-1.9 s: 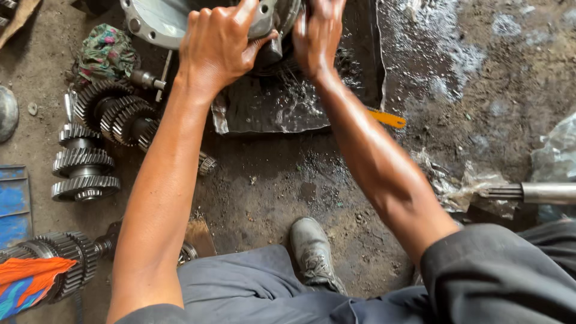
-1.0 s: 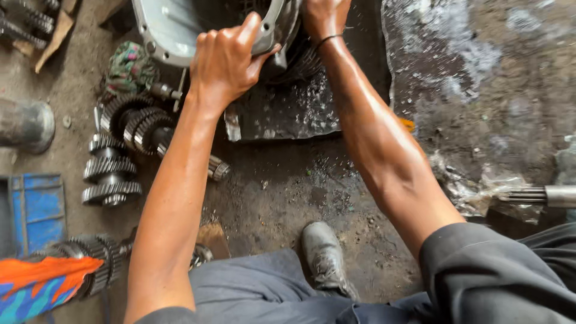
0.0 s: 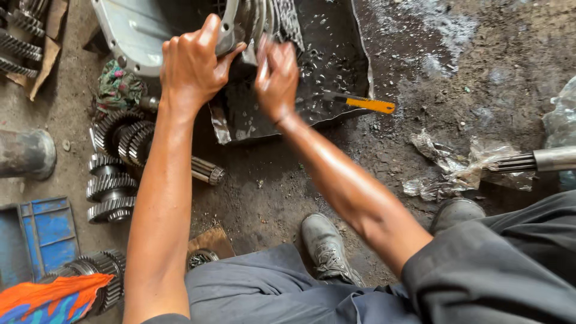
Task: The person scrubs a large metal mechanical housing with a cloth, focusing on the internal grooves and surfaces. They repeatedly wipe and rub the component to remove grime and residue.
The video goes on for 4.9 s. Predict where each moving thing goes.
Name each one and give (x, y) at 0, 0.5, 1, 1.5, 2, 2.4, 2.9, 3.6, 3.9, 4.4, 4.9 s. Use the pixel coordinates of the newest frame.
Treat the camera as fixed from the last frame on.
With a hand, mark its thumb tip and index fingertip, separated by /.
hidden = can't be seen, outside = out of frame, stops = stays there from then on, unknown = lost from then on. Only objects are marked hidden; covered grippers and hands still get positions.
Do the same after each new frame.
large grey metal gearbox housing: (207, 18) (207, 1) outside outside outside outside outside outside outside outside (217, 7)
dirty grey cloth: (265, 47) (282, 37) (271, 67) (277, 25) outside (267, 27) (271, 27) (267, 23) (264, 31) (276, 37) (252, 81)
left hand: (243, 45)/(215, 32) (230, 41)/(199, 38) (226, 45)/(200, 30) (234, 54)/(207, 41) (234, 51)/(205, 46) (233, 51)/(208, 47) (241, 46)/(213, 43) (240, 47)/(213, 41) (239, 52)/(215, 43) (244, 46)/(214, 40) (243, 45)/(216, 39)
right hand: (264, 49)/(262, 35) (290, 26)/(288, 18) (277, 69)/(270, 64) (269, 37)/(271, 16) outside (259, 48)/(258, 41) (264, 10)/(266, 3) (268, 7)/(267, 3) (267, 15)/(270, 12) (272, 22)/(274, 20) (262, 79)/(258, 54)

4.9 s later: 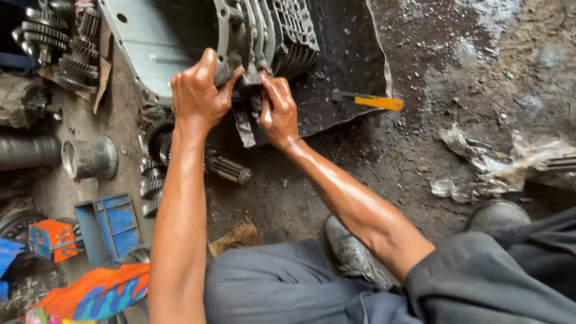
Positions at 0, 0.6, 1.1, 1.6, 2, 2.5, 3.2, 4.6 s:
large grey metal gearbox housing: (214, 31) (215, 12) (215, 19) (211, 25) (207, 16) (210, 25) (208, 16) (187, 37)
dirty grey cloth: (259, 95) (260, 37) (255, 60) (255, 61) (258, 66) (250, 72) (254, 61) (323, 66)
right hand: (270, 91)/(261, 68) (259, 49)/(255, 25) (252, 58)/(251, 46) (256, 51)/(255, 37) (261, 49)/(262, 38) (256, 48)/(253, 38) (272, 67)/(268, 57) (332, 59)/(329, 51)

